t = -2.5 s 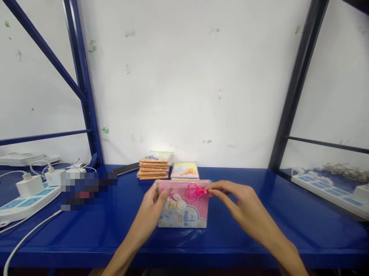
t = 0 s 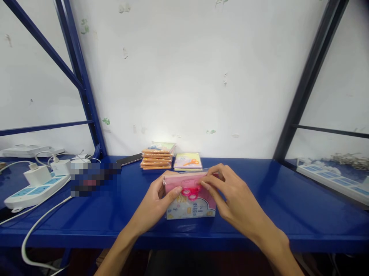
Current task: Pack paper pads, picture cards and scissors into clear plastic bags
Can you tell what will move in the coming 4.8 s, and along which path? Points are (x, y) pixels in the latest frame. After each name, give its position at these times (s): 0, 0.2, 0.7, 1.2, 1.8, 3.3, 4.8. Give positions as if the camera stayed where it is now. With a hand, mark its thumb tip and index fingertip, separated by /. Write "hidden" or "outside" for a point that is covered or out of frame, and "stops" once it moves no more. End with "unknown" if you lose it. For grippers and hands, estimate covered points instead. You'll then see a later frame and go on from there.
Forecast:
bagged pink paper pad with rabbit card: (190, 196) (191, 196) (190, 196) (189, 196) (190, 196) (178, 210) (161, 144)
pink scissors: (193, 192) (194, 208) (192, 208) (190, 208) (190, 207) (176, 222) (162, 145)
left hand: (184, 185)/(185, 172) (184, 187)/(186, 174) (181, 184)/(180, 176) (177, 179)/(172, 167) (174, 180)/(170, 179) (166, 172)/(165, 181) unknown
right hand: (208, 183)/(199, 183) (209, 183)/(200, 177) (209, 178)/(205, 169) (210, 183)/(203, 180) (212, 177)/(205, 177) (195, 177)/(192, 179) (202, 154)/(204, 163)

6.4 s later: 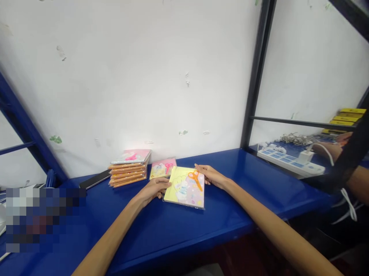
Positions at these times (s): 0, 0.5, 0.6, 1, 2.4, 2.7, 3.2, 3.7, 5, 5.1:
yellow paper pad: (185, 187) (182, 185) (175, 185) (161, 201) (144, 208) (105, 207) (130, 215) (134, 217) (115, 213) (115, 213)
pastel pink picture card: (191, 191) (187, 190) (181, 190) (165, 206) (175, 205) (175, 214) (175, 240) stops
orange scissors: (195, 179) (188, 178) (181, 178) (165, 192) (175, 190) (171, 212) (152, 238) stops
clear plastic bag: (186, 187) (190, 185) (197, 183) (204, 179) (195, 168) stops
pink paper pad: (163, 168) (163, 168) (163, 168) (163, 168) (163, 168) (163, 168) (163, 168) (164, 170) (155, 209) (156, 209)
yellow picture card: (159, 171) (159, 171) (159, 171) (159, 171) (159, 171) (159, 171) (159, 171) (161, 173) (164, 215) (165, 213)
pink scissors: (168, 166) (168, 166) (168, 166) (168, 166) (168, 166) (168, 166) (168, 166) (169, 168) (158, 194) (159, 193)
clear plastic bag: (163, 168) (163, 168) (163, 168) (163, 168) (163, 168) (163, 168) (163, 168) (164, 170) (155, 209) (156, 209)
left hand: (174, 185)/(172, 185) (168, 185)/(166, 186) (165, 187)/(159, 186) (149, 203)/(140, 204) (126, 218)/(131, 205) (86, 220)/(91, 204) (117, 222)/(119, 210) (117, 219)/(118, 222) (138, 213)/(138, 201) (138, 213)/(139, 202)
right hand: (195, 166)/(197, 175) (197, 167)/(197, 169) (199, 167)/(199, 167) (207, 165)/(208, 164) (189, 178)/(190, 173) (189, 189)/(191, 185) (185, 173)/(187, 176) (174, 170)/(176, 168) (169, 193)/(165, 198) (166, 202)/(164, 195)

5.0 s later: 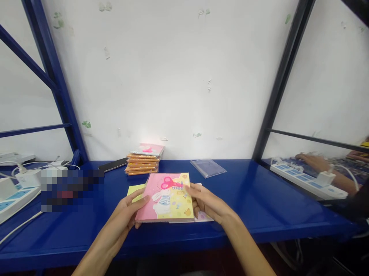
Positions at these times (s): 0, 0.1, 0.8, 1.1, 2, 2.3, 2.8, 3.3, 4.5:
pink paper pad: (167, 198) (168, 198) (179, 194) (178, 196) (177, 194) (176, 192) (178, 193) (172, 198) (158, 196)
yellow picture card: (176, 204) (177, 203) (188, 198) (187, 199) (185, 196) (185, 194) (187, 196) (181, 200) (168, 200)
pink scissors: (171, 184) (172, 184) (178, 180) (177, 181) (174, 180) (175, 178) (176, 178) (170, 183) (162, 185)
clear plastic bag: (167, 198) (168, 198) (178, 195) (177, 196) (175, 194) (175, 192) (176, 193) (170, 198) (219, 184)
left hand: (154, 196)/(152, 188) (155, 197)/(152, 189) (150, 204)/(152, 187) (155, 196)/(159, 195) (152, 190)/(155, 190) (153, 192)/(155, 189) (153, 194)/(155, 192) (156, 195)/(157, 204) (147, 198)/(146, 188)
right hand: (184, 183)/(178, 189) (181, 191)/(177, 187) (192, 183)/(186, 176) (189, 184)/(183, 178) (188, 181)/(185, 179) (188, 178)/(185, 176) (191, 177)/(189, 175) (185, 180)/(180, 180) (227, 167)/(225, 176)

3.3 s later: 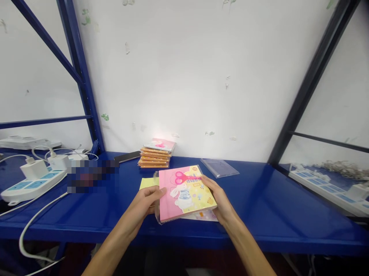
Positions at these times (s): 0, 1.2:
pink paper pad: (185, 192) (171, 189)
yellow picture card: (194, 195) (180, 194)
pink scissors: (184, 178) (175, 179)
clear plastic bag: (184, 192) (233, 184)
left hand: (170, 188)/(170, 197) (161, 190)/(158, 180)
right hand: (198, 176)/(193, 176) (243, 167)/(239, 177)

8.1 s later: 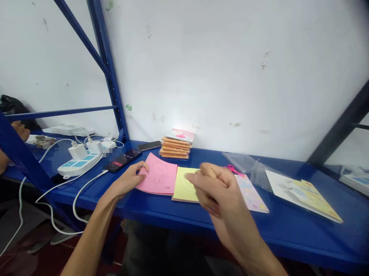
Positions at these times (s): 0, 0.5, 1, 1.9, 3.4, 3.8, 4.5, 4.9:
pink paper pad: (158, 176) (154, 162) (203, 170) (193, 174) (196, 174) stops
left hand: (150, 173)/(150, 170) (144, 166)/(131, 165) (186, 174)/(180, 154) (185, 174)/(181, 156) (188, 172)/(187, 165) stops
right hand: (187, 172)/(223, 194) (216, 171)/(210, 181) (211, 172)/(208, 161) (219, 161)/(212, 157) (212, 175)/(209, 170) (239, 164)/(225, 161) (234, 170)/(230, 165) (236, 168)/(221, 162)

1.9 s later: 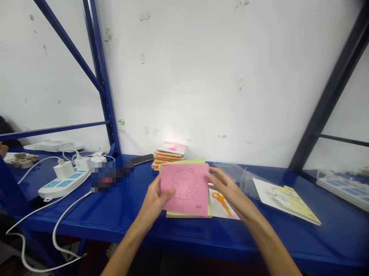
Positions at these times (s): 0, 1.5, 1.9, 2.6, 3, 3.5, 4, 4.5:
left hand: (178, 189)/(173, 170) (181, 187)/(179, 179) stops
right hand: (209, 174)/(203, 170) (203, 188)/(201, 183) (228, 175)/(215, 173) (224, 182)/(220, 176) (226, 180)/(212, 174) (227, 179)/(213, 173) (229, 177)/(214, 172) (228, 177)/(214, 170)

